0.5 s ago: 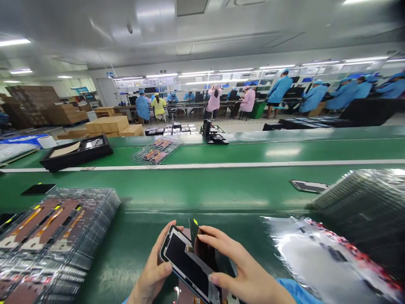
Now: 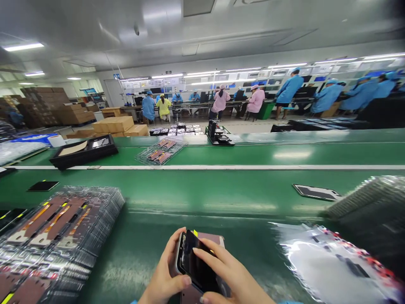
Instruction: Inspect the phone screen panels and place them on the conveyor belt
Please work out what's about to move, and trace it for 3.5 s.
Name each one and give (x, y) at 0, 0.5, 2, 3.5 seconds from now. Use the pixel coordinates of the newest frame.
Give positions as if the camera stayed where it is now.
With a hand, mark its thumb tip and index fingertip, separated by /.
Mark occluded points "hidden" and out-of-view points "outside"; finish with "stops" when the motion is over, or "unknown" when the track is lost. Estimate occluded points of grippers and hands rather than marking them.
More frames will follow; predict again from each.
phone screen panel with mauve back: (201, 263) (198, 266) (198, 267) (195, 221)
black and silver phone frame: (189, 263) (188, 269) (190, 270) (195, 223)
left hand: (186, 281)/(185, 231) (189, 288)/(186, 232) (192, 298)/(186, 234) (192, 252)/(186, 271)
right hand: (204, 303)/(194, 249) outside/(191, 254) (207, 296)/(192, 260) (214, 239)/(199, 235)

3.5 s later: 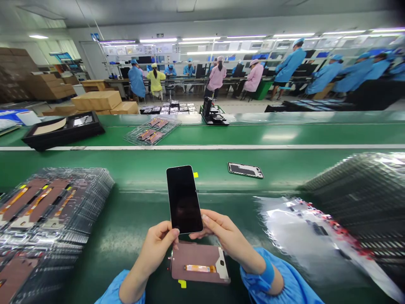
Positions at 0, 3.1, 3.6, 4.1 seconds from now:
phone screen panel with mauve back: (184, 199) (117, 190) stops
black and silver phone frame: (184, 201) (120, 190) stops

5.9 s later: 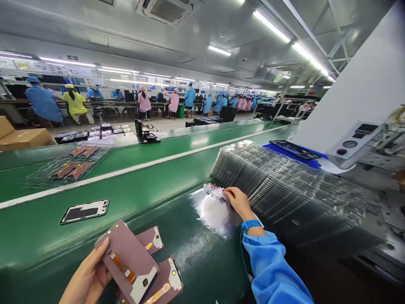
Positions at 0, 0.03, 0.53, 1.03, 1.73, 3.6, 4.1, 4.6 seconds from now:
phone screen panel with mauve back: (128, 263) (128, 262) (169, 247) (176, 222) (179, 233) hidden (139, 290) (141, 288)
black and silver phone frame: (85, 211) (85, 211) (85, 211) (62, 226) (52, 243) outside outside outside
right hand: (225, 186)/(227, 190) (224, 187)/(227, 190) (173, 223)/(156, 258) (180, 208)/(163, 223) (178, 212)/(163, 223) unknown

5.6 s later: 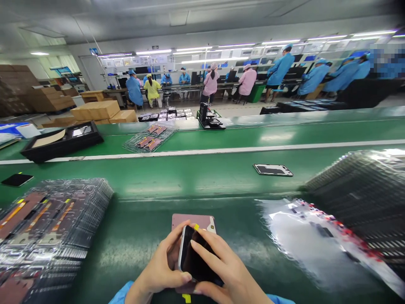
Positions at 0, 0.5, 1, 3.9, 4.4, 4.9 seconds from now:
phone screen panel with mauve back: (201, 257) (203, 260) (195, 254) (107, 198) stops
black and silver phone frame: (192, 258) (195, 259) (195, 255) (106, 200) stops
phone screen panel with mauve back: hidden hidden hidden hidden (195, 234) (203, 248)
left hand: (189, 280)/(190, 224) (187, 288)/(188, 226) (170, 223)/(181, 222) unknown
right hand: (197, 289)/(194, 243) (194, 296)/(193, 245) (208, 251)/(198, 229) unknown

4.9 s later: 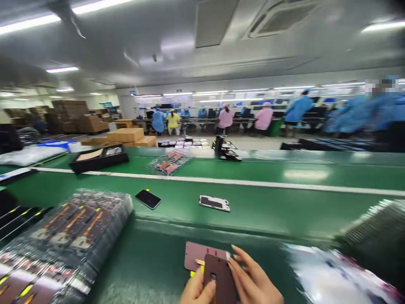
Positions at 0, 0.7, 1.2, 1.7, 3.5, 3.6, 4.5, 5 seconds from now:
phone screen panel with mauve back: (220, 280) (228, 302) (221, 283) (207, 260) hidden hidden (235, 272) (226, 281)
black and silver phone frame: (214, 203) (214, 203) (214, 203) (214, 203) (177, 191) (178, 193) (221, 281) (218, 276)
left hand: (213, 281)/(219, 264) (222, 298)/(229, 292) (211, 268)/(218, 270) (207, 234)/(201, 237) (172, 195)/(171, 187) (172, 198)/(171, 186) (189, 276)/(196, 239) (193, 283)/(200, 242)
right hand: (232, 276)/(223, 267) (229, 268)/(220, 269) (226, 293)/(215, 297) unknown

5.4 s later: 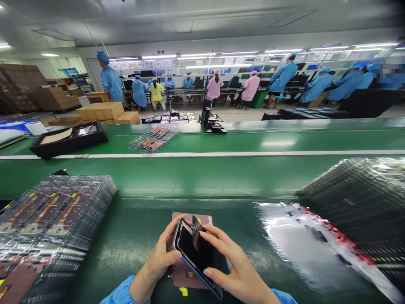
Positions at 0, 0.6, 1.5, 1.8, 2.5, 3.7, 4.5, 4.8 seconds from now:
phone screen panel with mauve back: (206, 247) (204, 247) (201, 250) (201, 250) (201, 253) (199, 247) (193, 255) (198, 236)
black and silver phone frame: (195, 257) (193, 256) (191, 252) (192, 252) (192, 253) (198, 248) (193, 255) (198, 236)
left hand: (177, 256)/(183, 217) (176, 251)/(181, 215) (186, 261)/(188, 220) (185, 264)/(188, 220) (189, 269)/(191, 222) (179, 241)/(188, 222) (173, 220)/(187, 222) (186, 234)/(193, 227)
right hand: (207, 268)/(201, 234) (205, 268)/(200, 234) (199, 277)/(195, 240) (199, 279)/(195, 240) (199, 280)/(194, 243) (198, 267)/(198, 233) (205, 247)/(208, 264) (211, 235)/(207, 249)

